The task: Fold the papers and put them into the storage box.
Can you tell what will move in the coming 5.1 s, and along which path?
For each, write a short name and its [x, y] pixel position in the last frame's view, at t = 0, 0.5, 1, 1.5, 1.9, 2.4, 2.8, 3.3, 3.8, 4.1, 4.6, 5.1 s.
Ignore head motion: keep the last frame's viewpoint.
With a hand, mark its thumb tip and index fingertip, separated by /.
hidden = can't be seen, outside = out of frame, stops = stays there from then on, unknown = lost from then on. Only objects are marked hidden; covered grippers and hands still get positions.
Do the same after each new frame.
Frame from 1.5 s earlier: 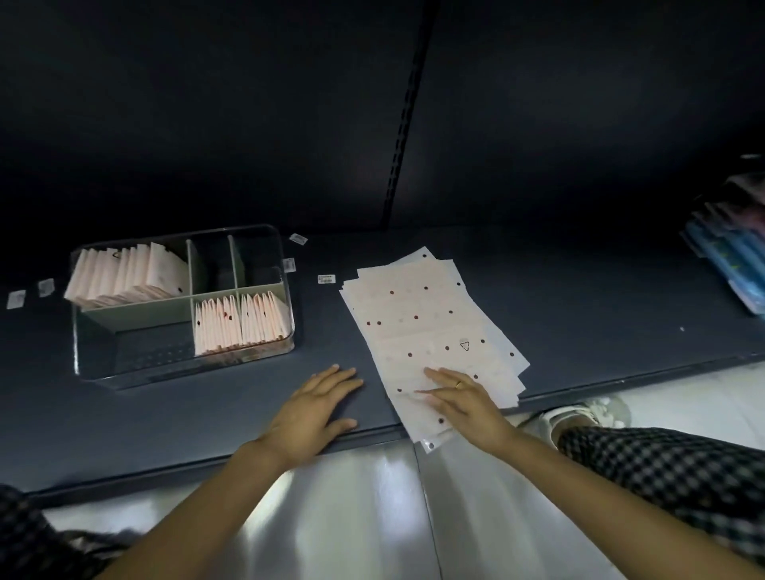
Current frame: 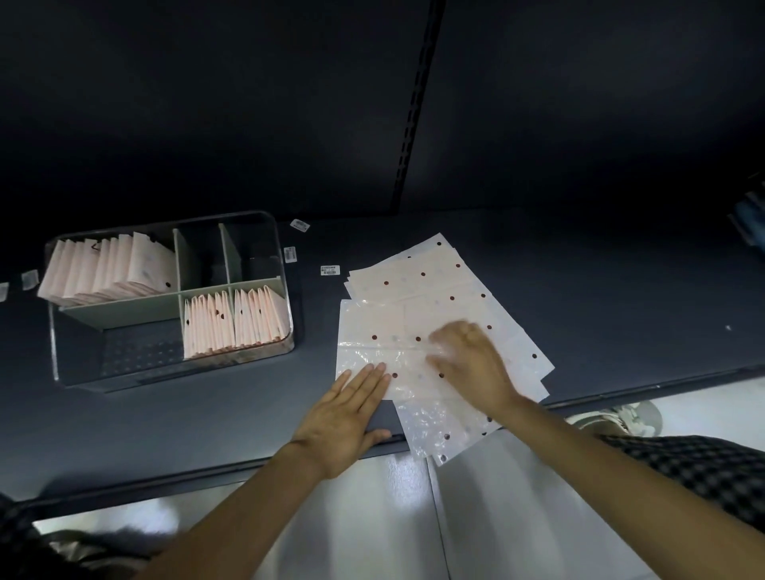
pale pink dotted bag: [404, 349] [409, 351] [403, 351] [405, 344] [400, 347] [384, 380] [379, 361] [376, 360] [376, 356] [375, 344] [257, 284] [154, 248]
left hand: [389, 427]/[388, 369] [379, 393]/[378, 353] [348, 352]/[338, 333] [422, 387]/[406, 336] [419, 383]/[405, 347] [347, 415]/[369, 392] [357, 385]/[357, 382] [350, 368]/[335, 371] [371, 382]/[376, 343] [352, 347]/[376, 335] [228, 301]/[228, 292] [126, 277]/[136, 264]
right hand: [430, 355]/[435, 336] [452, 375]/[438, 368] [454, 348]/[481, 361] [456, 348]/[479, 358] [451, 357]/[467, 353] [424, 448]/[421, 375] [390, 387]/[391, 392] [392, 370]/[405, 363] [394, 363]/[402, 356] [362, 346]/[380, 300] [264, 265]/[261, 280] [162, 229]/[173, 236]

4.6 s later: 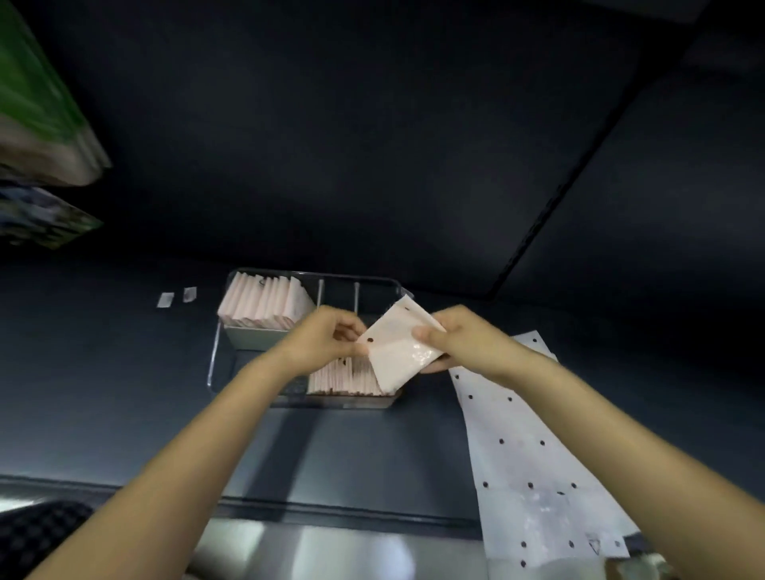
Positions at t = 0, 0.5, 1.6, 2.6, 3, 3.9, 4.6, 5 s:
pale pink dotted bag: [400, 343] [308, 293] [303, 302] stops
pale pink dotted bag: [532, 460] [532, 460] [532, 460] [514, 421] [504, 418] [503, 433] [498, 412] [490, 420]
left hand: [367, 351]/[371, 344] [281, 312]/[287, 302] [420, 434]/[432, 424] [455, 438]/[457, 413] [479, 479]/[481, 429] [456, 426]/[459, 411] [527, 456]/[524, 419] [474, 478]/[492, 447]
right hand: [414, 330]/[404, 341] [319, 280]/[321, 286] [526, 500]/[524, 457] [530, 433]/[554, 448] [507, 383]/[523, 387] [552, 453]/[532, 439] [549, 434]/[576, 450] [526, 451]/[538, 449]

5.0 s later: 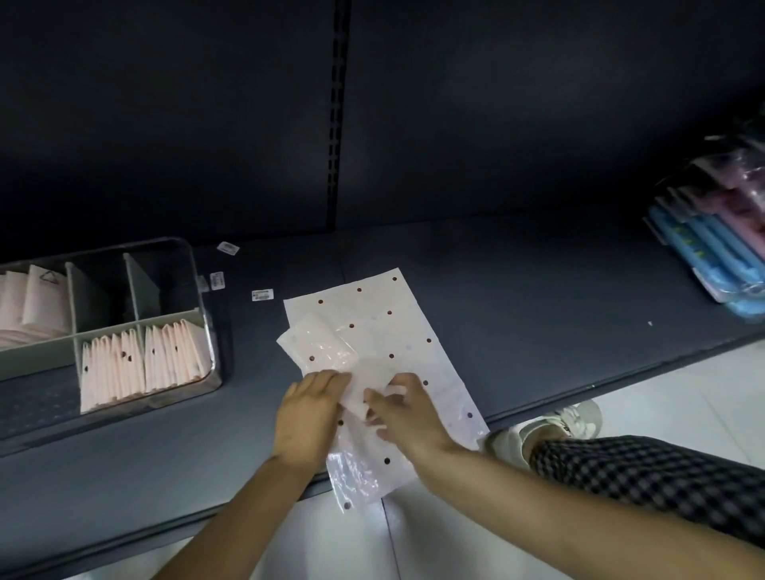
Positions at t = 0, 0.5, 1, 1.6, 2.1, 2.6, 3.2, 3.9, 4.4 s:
pale pink dotted bag: [338, 365] [330, 372] [329, 369] [323, 377] [330, 373] [315, 345] [143, 293] [53, 265] [36, 288]
left hand: [334, 427]/[346, 390] [314, 396]/[315, 379] [305, 385]/[298, 363] [333, 398]/[313, 352] [308, 406]/[304, 380] [293, 351]/[301, 341] [75, 301]/[81, 290] [16, 326]/[37, 315] outside/[4, 306]
right hand: [365, 390]/[380, 381] [342, 408]/[343, 368] [338, 377]/[356, 390] [320, 381]/[317, 340] [326, 414]/[326, 340] [312, 355]/[299, 351] [133, 291]/[135, 296] [28, 275]/[56, 287] [20, 293]/[52, 329]

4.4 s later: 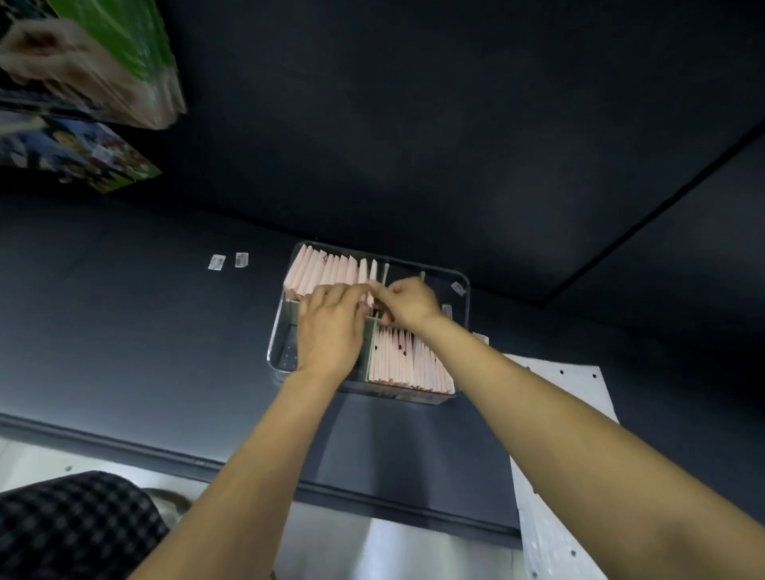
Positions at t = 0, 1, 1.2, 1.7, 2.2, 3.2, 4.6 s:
pale pink dotted bag: [562, 419] [542, 448] [537, 458] [561, 435] [526, 427] [519, 424] [521, 441]
left hand: [361, 303]/[364, 285] [495, 558]/[517, 504] [484, 554]/[498, 504] [535, 488]/[518, 466] [519, 515]/[494, 471] [525, 469]/[513, 450] [569, 517]/[566, 455]
right hand: [370, 279]/[379, 312] [607, 577]/[604, 569] [592, 558]/[586, 563] [602, 427]/[611, 440] [543, 381]/[546, 388] [598, 530]/[602, 517] [597, 482]/[606, 491]

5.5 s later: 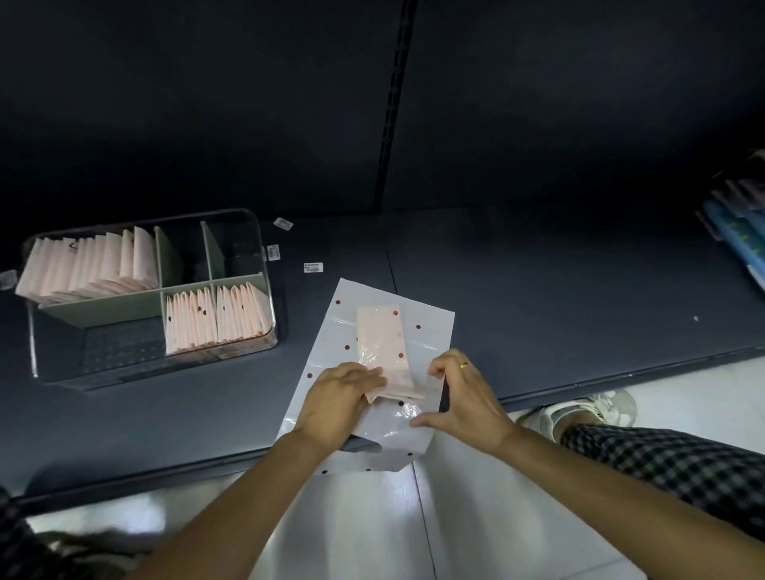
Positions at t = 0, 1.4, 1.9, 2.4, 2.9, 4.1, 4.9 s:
pale pink dotted bag: [385, 353] [375, 339] [362, 329] [243, 269] [168, 240] [144, 256] [144, 256]
left hand: [374, 398]/[389, 368] [368, 368]/[376, 334] [349, 335]/[361, 327] [213, 279]/[203, 276] [114, 269]/[125, 257] [137, 296]/[138, 284] [295, 488]/[320, 432]
right hand: [410, 425]/[426, 374] [387, 345]/[406, 345] [366, 328]/[376, 292] [237, 256]/[227, 267] [164, 228]/[167, 227] [162, 255]/[192, 282] [399, 370]/[388, 338]

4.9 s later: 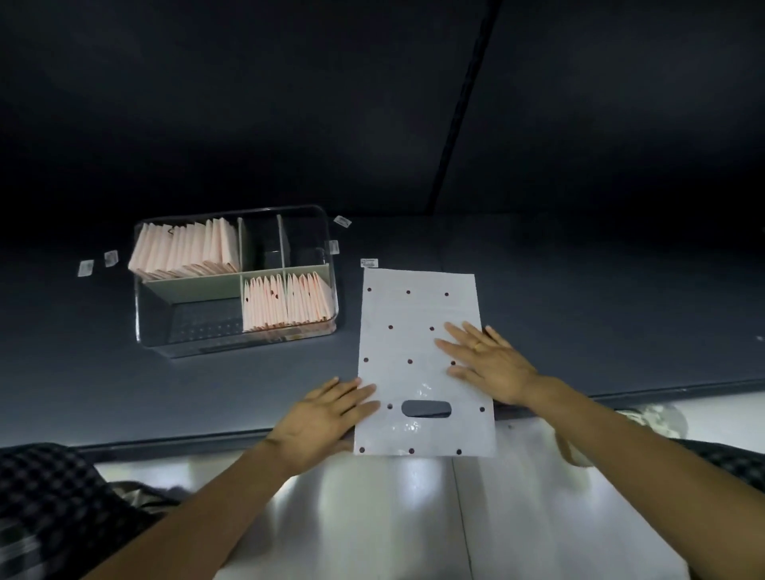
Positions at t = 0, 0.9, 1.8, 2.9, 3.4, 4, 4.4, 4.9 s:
pale pink dotted bag: [422, 362] [425, 340] [423, 339] [431, 356] [420, 361] [412, 358] [416, 384] [408, 374]
left hand: [349, 465]/[373, 416] [364, 336]/[351, 303] [415, 426]/[401, 383] [388, 348]/[396, 327] [429, 404]/[413, 351] [419, 387]/[408, 354] [407, 475]/[412, 404] [395, 400]/[401, 406]
right hand: [450, 365]/[439, 334] [476, 334]/[487, 344] [430, 407]/[422, 367] [470, 333]/[472, 339] [475, 330]/[471, 322] [448, 355]/[453, 336] [435, 401]/[450, 415] [432, 416]/[424, 381]

